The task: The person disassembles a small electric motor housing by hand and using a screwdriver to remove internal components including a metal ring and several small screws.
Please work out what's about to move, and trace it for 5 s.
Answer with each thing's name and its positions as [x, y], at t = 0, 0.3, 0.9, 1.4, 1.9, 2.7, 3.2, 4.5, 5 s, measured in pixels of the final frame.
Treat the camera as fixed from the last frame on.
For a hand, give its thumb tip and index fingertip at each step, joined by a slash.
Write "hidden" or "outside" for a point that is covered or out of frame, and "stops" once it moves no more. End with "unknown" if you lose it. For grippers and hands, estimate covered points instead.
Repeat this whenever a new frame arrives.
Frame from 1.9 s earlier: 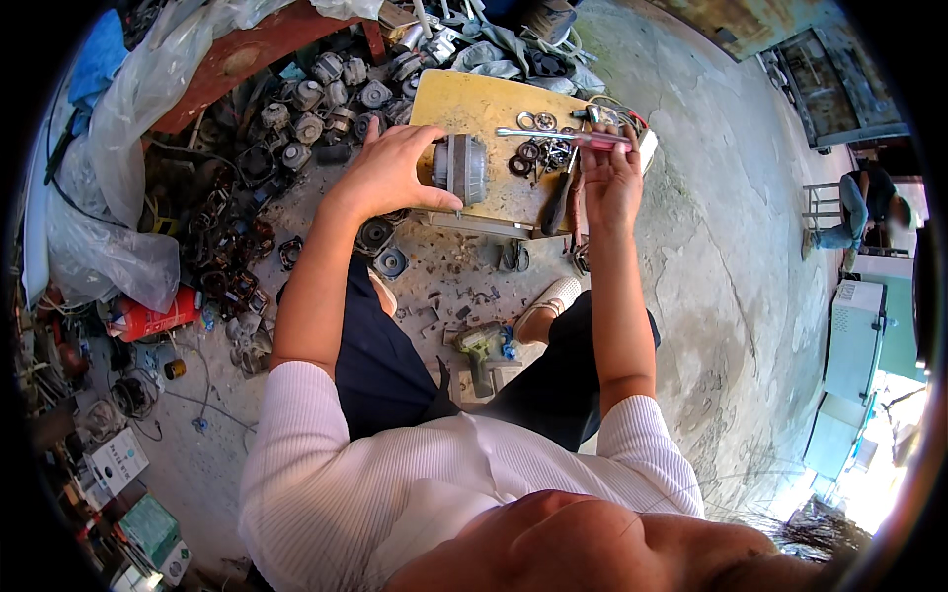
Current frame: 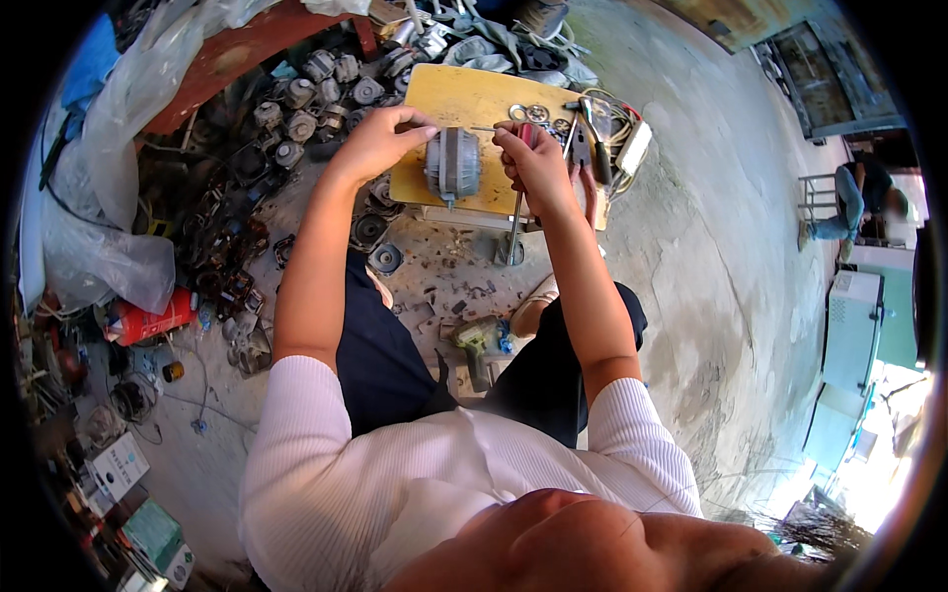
small grey electric motor: [452, 163] [452, 163] [452, 163] [452, 163] [452, 163] [449, 162] [468, 151] [523, 147] [528, 143]
red-handled screwdriver: [520, 189] [571, 193] [645, 163] [621, 203] [614, 205] [602, 194] [602, 194] hidden hidden
long thin metal bolt: [477, 129] [539, 131] hidden hidden hidden hidden hidden hidden hidden
left hand: [434, 130]/[430, 130] [444, 110]/[434, 107] [533, 122]/[524, 112] [408, 129]/[396, 108] [381, 148]/[371, 122] [426, 205]/[427, 126] [449, 196]/[445, 123] [512, 151]/[506, 124] [519, 147]/[512, 118]
right hand: [496, 132]/[498, 135] [552, 131]/[551, 132] [670, 144]/[635, 137] [561, 214]/[567, 189] [546, 204]/[570, 169] [460, 203]/[469, 125] [471, 196]/[483, 122] [530, 169]/[526, 129] [536, 161]/[536, 123]

